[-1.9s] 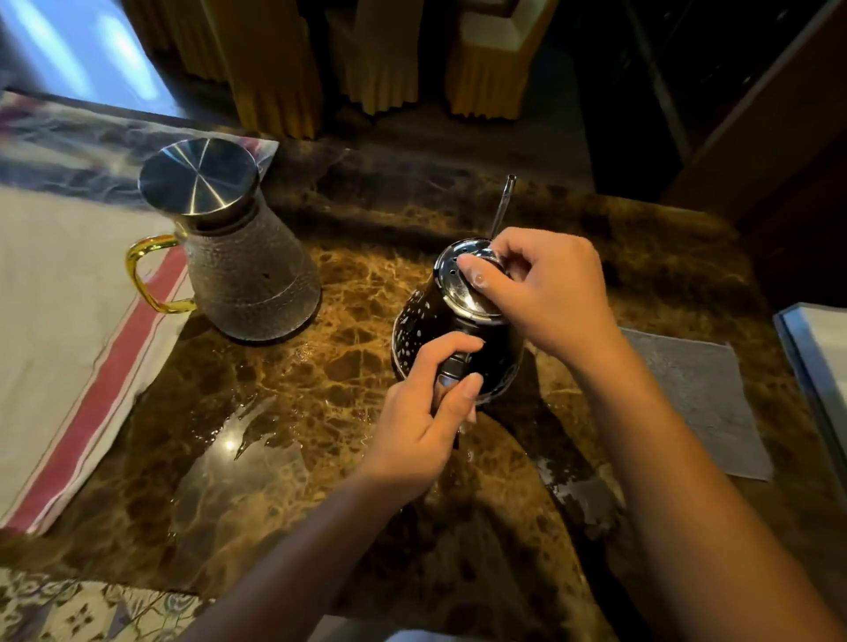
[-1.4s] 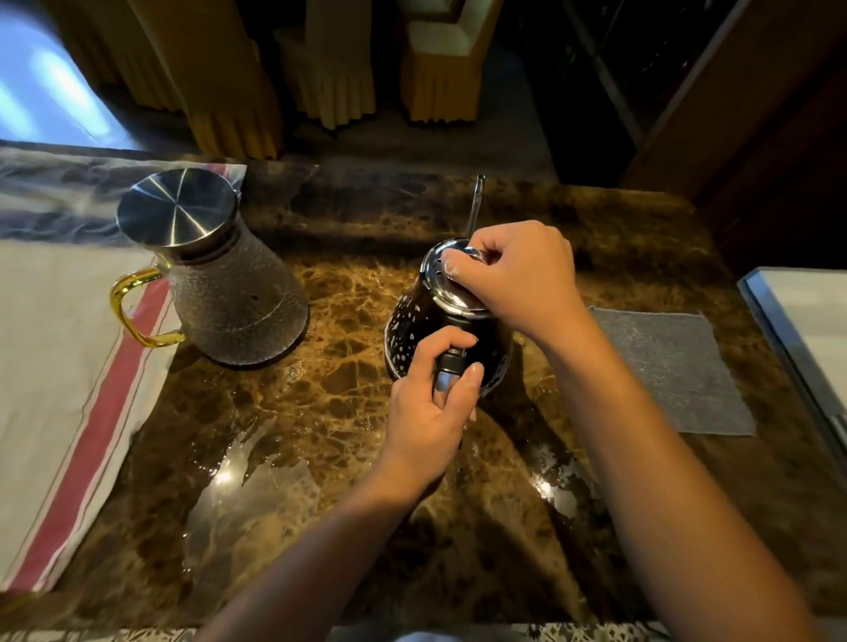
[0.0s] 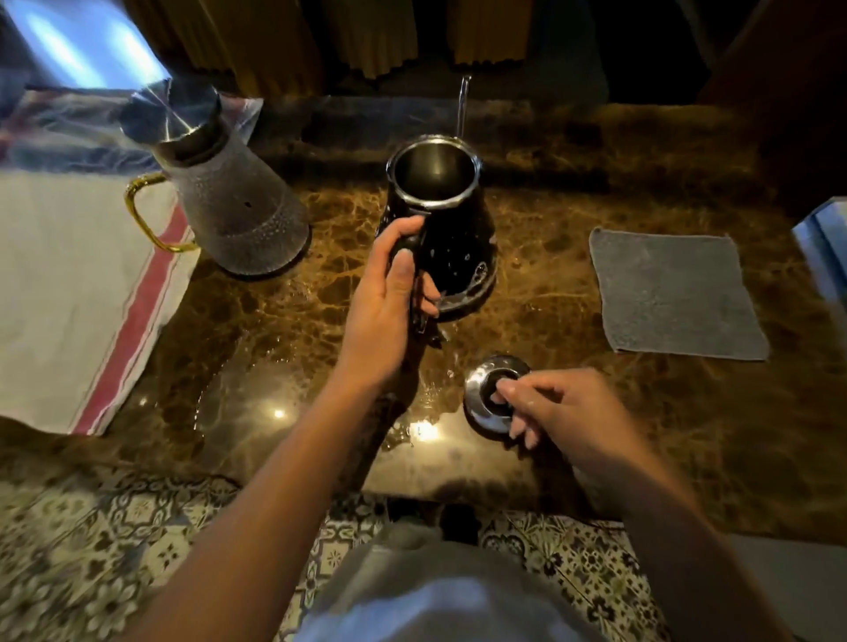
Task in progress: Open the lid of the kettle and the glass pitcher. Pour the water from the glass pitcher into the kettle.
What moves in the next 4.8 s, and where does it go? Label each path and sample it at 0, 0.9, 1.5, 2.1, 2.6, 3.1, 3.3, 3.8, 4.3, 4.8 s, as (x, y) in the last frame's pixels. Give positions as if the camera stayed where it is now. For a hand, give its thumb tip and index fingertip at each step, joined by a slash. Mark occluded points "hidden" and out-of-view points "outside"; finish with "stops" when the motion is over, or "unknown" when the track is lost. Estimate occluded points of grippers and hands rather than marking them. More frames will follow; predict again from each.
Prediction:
small steel kettle lid with black knob: (499, 394) (516, 414) stops
flat round steel pitcher lid: (172, 115) (172, 115) (172, 115) (178, 112) (175, 93) (161, 105) (238, 215) (358, 386) (375, 407) (382, 411)
left hand: (404, 252)/(421, 222) (326, 254)/(316, 211) (133, 181)/(140, 157) (139, 185)/(155, 162) (146, 189)/(164, 171) (142, 201)/(160, 186) (145, 211)/(162, 194) (148, 214)/(167, 198) (144, 215)/(168, 200) (139, 213)/(160, 195)
right hand: (502, 382)/(500, 413) (519, 274)/(523, 249) (159, 124)/(160, 33) (124, 134)/(142, 76) (112, 107)/(142, 57) (76, 12)/(112, 7) (177, 179)/(201, 148) (317, 367)/(338, 328) (320, 411)/(363, 362) (414, 257)/(397, 263)

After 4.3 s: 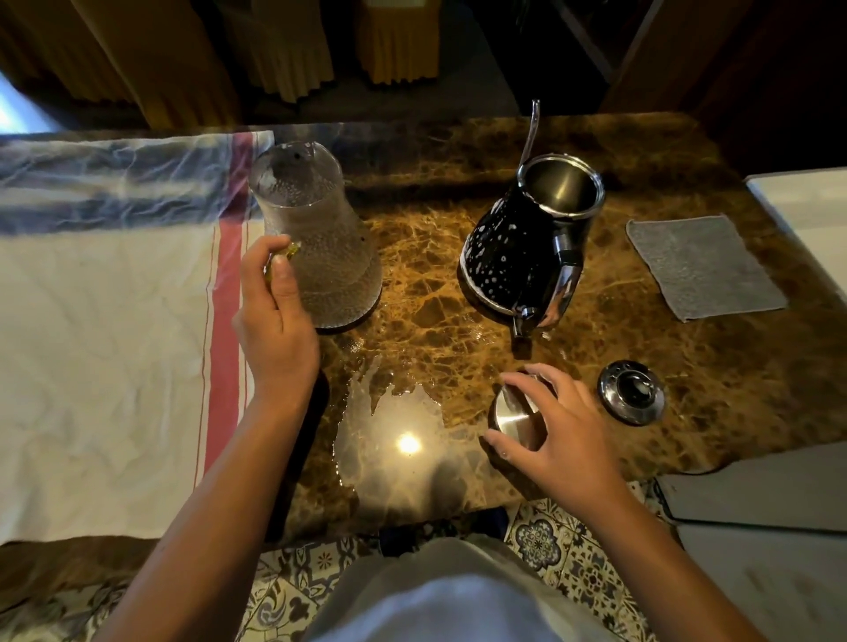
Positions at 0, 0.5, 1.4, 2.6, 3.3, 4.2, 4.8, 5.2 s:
textured glass pitcher with yellow handle: (322, 244) (322, 244) (317, 242) (370, 247) (382, 225) (362, 204) (362, 193) (357, 195)
left hand: (277, 268)/(285, 248) (276, 266)/(282, 244) (294, 267)/(318, 278) (350, 141)/(343, 218) (425, 120)/(368, 172) (435, 106)/(351, 132) (447, 96)/(366, 101) (418, 96)/(378, 111)
right hand: (487, 432)/(501, 376) (577, 267)/(546, 275) (523, 225)/(513, 273) (530, 230)/(522, 281) (527, 220)/(524, 276) (528, 221)/(522, 273) (528, 220)/(520, 272) (524, 219)/(516, 256)

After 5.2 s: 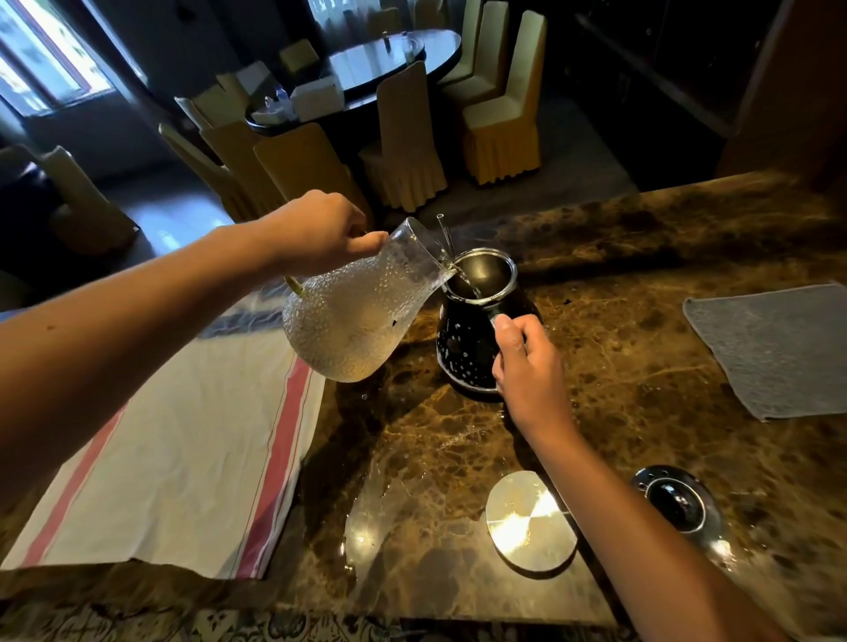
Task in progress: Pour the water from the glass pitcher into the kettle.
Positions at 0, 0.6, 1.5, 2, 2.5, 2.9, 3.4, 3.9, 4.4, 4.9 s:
textured glass pitcher with yellow handle: (363, 307) (363, 302) (358, 294) (357, 292) (358, 295) (358, 291) (357, 285) (356, 280) (357, 275) (358, 269)
left hand: (388, 236)/(351, 254) (395, 230)/(367, 250) (398, 226)/(381, 233) (401, 223)/(386, 229) (406, 223)/(383, 229) (405, 223)/(383, 227) (406, 224)/(392, 224) (409, 221)/(389, 223) (415, 220)/(395, 219) (423, 218)/(400, 215)

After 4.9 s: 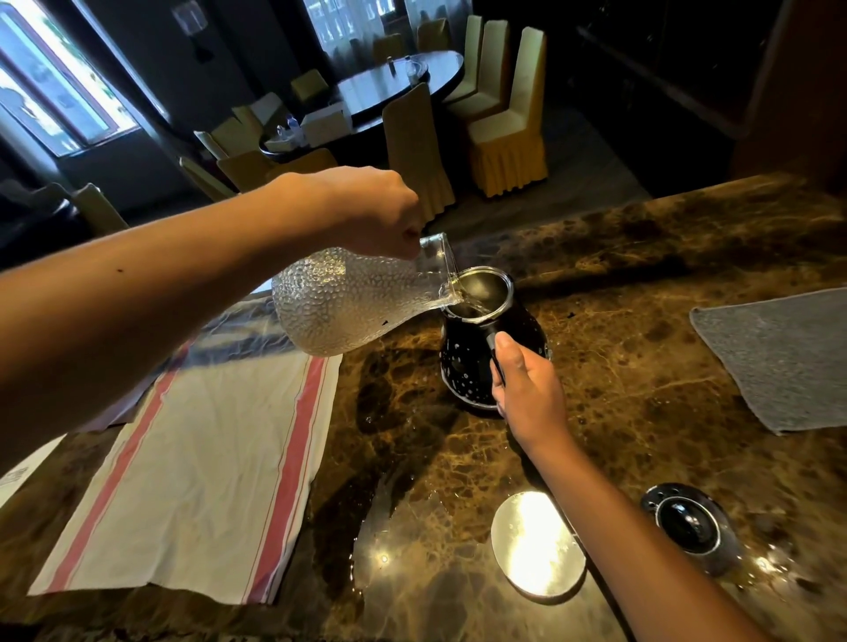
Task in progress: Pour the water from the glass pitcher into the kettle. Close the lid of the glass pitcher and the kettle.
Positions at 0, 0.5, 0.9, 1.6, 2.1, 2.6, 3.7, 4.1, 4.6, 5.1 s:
flat round steel pitcher lid: (539, 544) (539, 544) (539, 544) (539, 544) (539, 544) (539, 544) (526, 541) (361, 341) (295, 311) (305, 322)
textured glass pitcher with yellow handle: (357, 293) (363, 315) (363, 318) (337, 350) (356, 362) (349, 370) stops
left hand: (415, 243)/(393, 240) (398, 253)/(371, 263) (347, 246)/(327, 280) (287, 329)/(295, 364) (304, 346)/(320, 370) (298, 367)/(320, 391) (320, 366)/(329, 416) (320, 372)/(333, 413) (313, 383)/(315, 428) (302, 386)/(304, 431)
right hand: (501, 337)/(497, 381) (501, 335)/(502, 382) (496, 333)/(501, 379) (494, 336)/(499, 387) (495, 337)/(499, 388) (496, 337)/(499, 389) (479, 567)/(495, 479) (317, 371)/(335, 301) (269, 335)/(272, 295) (282, 341)/(285, 311)

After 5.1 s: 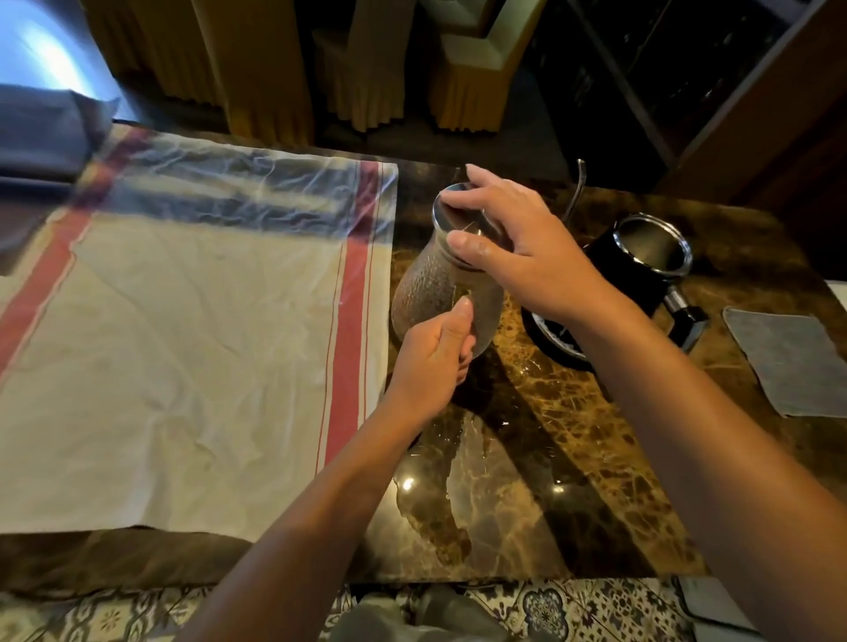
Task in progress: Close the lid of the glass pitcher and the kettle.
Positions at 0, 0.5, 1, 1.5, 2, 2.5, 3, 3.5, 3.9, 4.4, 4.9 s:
small steel kettle lid with black knob: (743, 477) (743, 477) (743, 477) (743, 477) (745, 482) (752, 481) (801, 310) (719, 227) (661, 242) (654, 249) (644, 251)
left hand: (466, 299)/(467, 356) (471, 295)/(478, 355) (470, 293)/(486, 344) (578, 342)/(554, 307) (716, 334)/(702, 298) (673, 332)/(685, 304) (650, 333)/(658, 343) (655, 334)/(649, 357) (649, 337)/(640, 360) (645, 336)/(643, 361) (678, 332)/(653, 358)
right hand: (451, 232)/(444, 191) (480, 231)/(453, 205) (601, 275)/(582, 209) (781, 405)/(772, 371) (747, 486)/(764, 473) (764, 475)/(779, 485) (841, 308)/(836, 307) (749, 200)/(737, 208) (668, 221)/(670, 227) (659, 221)/(663, 233) (636, 227)/(657, 226)

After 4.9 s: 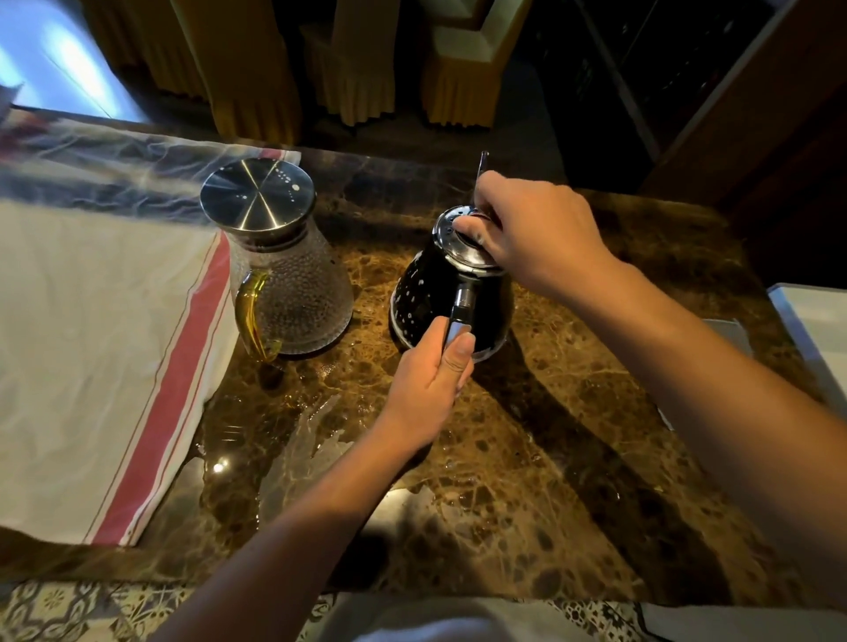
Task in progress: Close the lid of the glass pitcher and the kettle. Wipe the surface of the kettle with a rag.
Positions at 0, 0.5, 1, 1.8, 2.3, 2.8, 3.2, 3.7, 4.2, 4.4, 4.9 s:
small steel kettle lid with black knob: (474, 241) (472, 239) (512, 251) stops
gray square rag: (721, 351) (721, 351) (721, 351) (716, 376) (709, 381) (659, 355) (635, 324) (558, 307) (542, 307) (535, 340) (534, 340)
left hand: (476, 329)/(472, 358) (473, 327)/(471, 354) (478, 338)/(468, 340) (549, 228)/(534, 208) (541, 257)/(530, 231) (544, 241)/(515, 222) (533, 233)/(523, 230) (499, 218)/(508, 223) stops
right hand: (454, 213)/(482, 213) (456, 216)/(474, 215) (500, 253)/(494, 206) (662, 353)/(669, 322) (704, 343)/(685, 335) (695, 319)/(690, 302) (661, 316)/(650, 297) (600, 282)/(533, 273) (535, 262)/(509, 232) (514, 317)/(521, 281) (501, 326)/(524, 276)

